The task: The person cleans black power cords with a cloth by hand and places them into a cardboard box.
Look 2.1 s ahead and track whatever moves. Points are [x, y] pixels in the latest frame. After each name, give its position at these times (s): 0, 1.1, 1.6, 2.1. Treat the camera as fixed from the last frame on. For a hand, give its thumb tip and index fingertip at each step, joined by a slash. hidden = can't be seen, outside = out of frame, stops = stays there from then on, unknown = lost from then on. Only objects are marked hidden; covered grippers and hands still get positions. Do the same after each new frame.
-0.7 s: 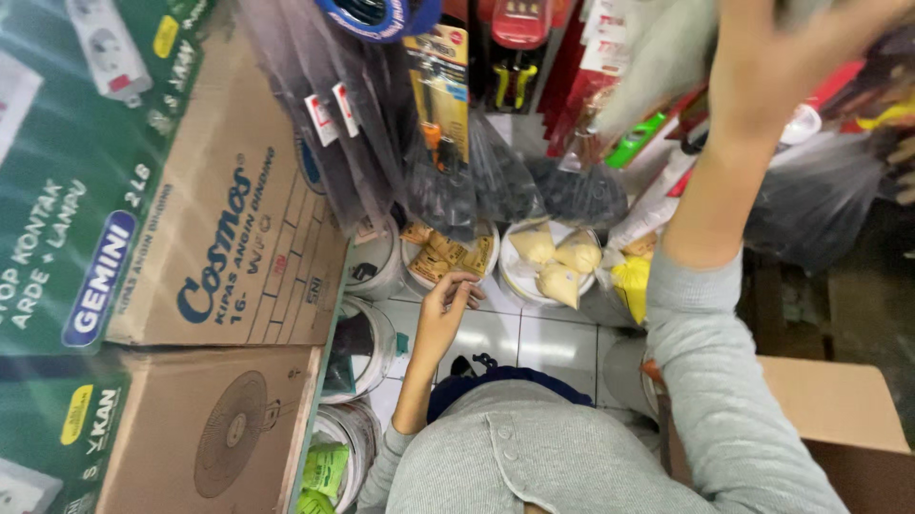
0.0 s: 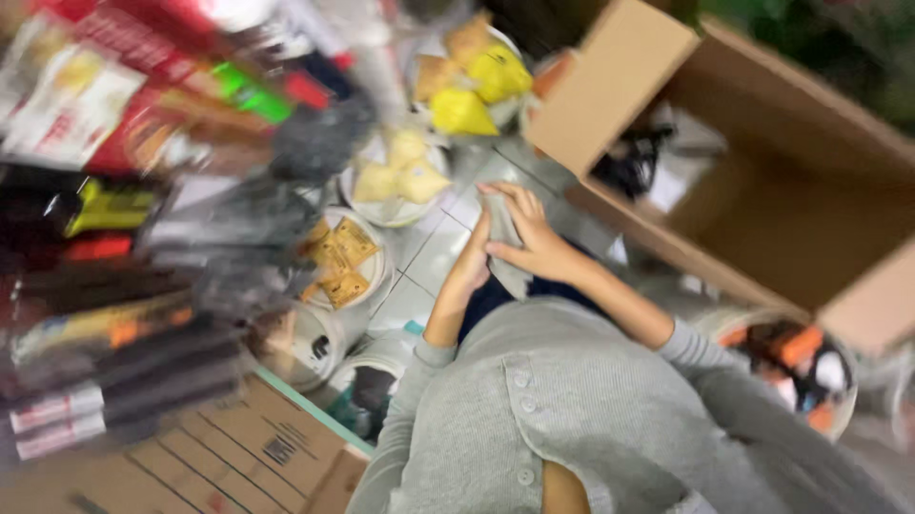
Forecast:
grey cloth: [503, 243] [578, 235] [576, 240] [605, 233]
black power cord bundle: [632, 157] [632, 157] [639, 168] [646, 178]
left hand: [486, 208]/[502, 195] [577, 223]/[578, 218] [571, 225]/[575, 224] [595, 219]/[599, 216]
right hand: [487, 250]/[487, 188] [617, 202]/[630, 177] [609, 200]/[617, 174] [618, 232]/[625, 193]

